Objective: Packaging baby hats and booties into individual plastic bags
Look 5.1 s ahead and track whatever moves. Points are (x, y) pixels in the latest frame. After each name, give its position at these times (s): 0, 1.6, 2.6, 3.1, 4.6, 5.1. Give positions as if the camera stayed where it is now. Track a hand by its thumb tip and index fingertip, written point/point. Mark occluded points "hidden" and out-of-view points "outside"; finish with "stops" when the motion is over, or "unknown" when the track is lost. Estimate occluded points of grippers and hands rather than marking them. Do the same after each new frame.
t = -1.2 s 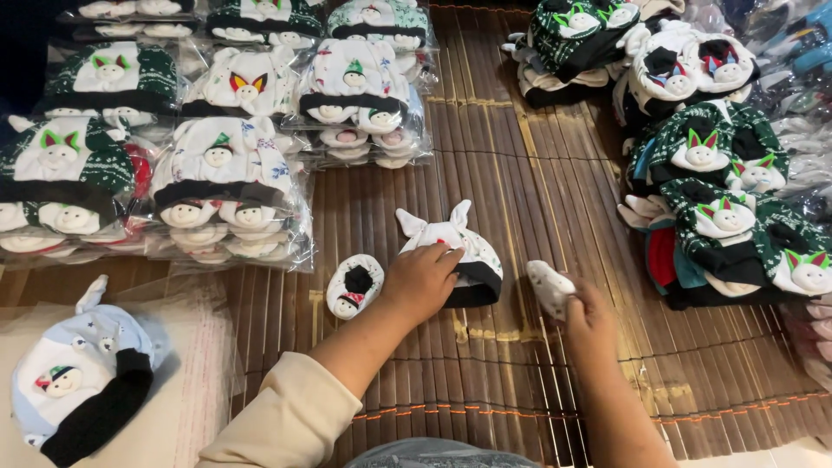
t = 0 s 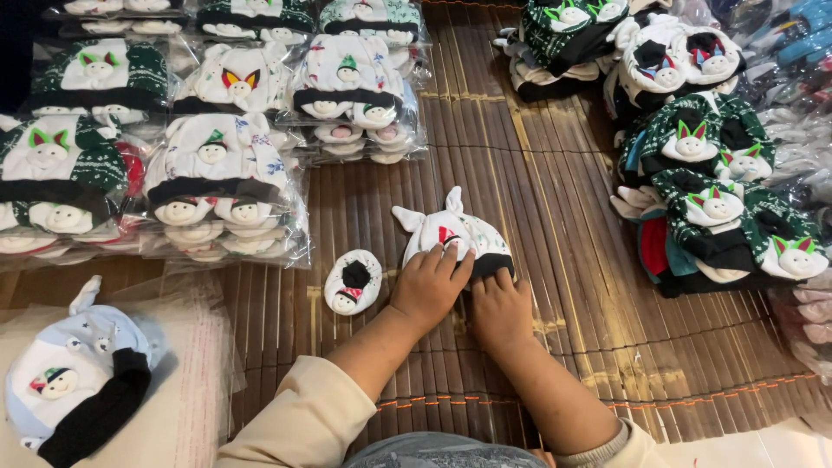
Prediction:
white baby hat with ears and black brim: (458, 243) (453, 238) (452, 241) (445, 241) (421, 269) (421, 269)
white baby bootie with snowman face: (352, 282) (419, 255) (430, 287) hidden (406, 322) (406, 322)
left hand: (461, 260)/(475, 246) (434, 296)/(431, 278) (421, 256)/(417, 252) (406, 277)/(414, 263) (220, 395)/(207, 375) (162, 427)/(151, 399)
right hand: (474, 300)/(480, 288) (434, 261)/(439, 244) (433, 300)/(427, 287) (424, 295)/(422, 279) (494, 287)/(494, 280) (398, 322)/(398, 291)

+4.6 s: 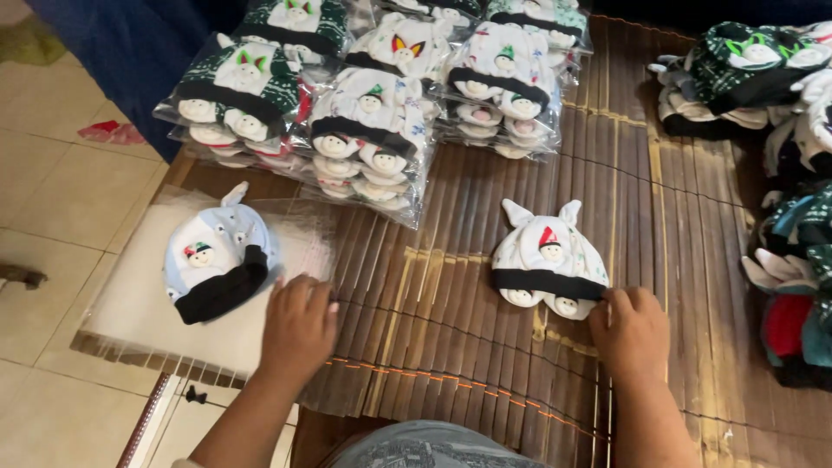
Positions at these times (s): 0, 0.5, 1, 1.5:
clear plastic bag: hidden (262, 290) (256, 284) (296, 296)
left hand: (335, 308)/(331, 287) (286, 315)/(285, 290) (302, 311)/(292, 281) (285, 296)/(267, 271)
right hand: (604, 306)/(607, 299) (508, 300)/(518, 271) (318, 285)/(306, 266) (359, 282)/(339, 285)

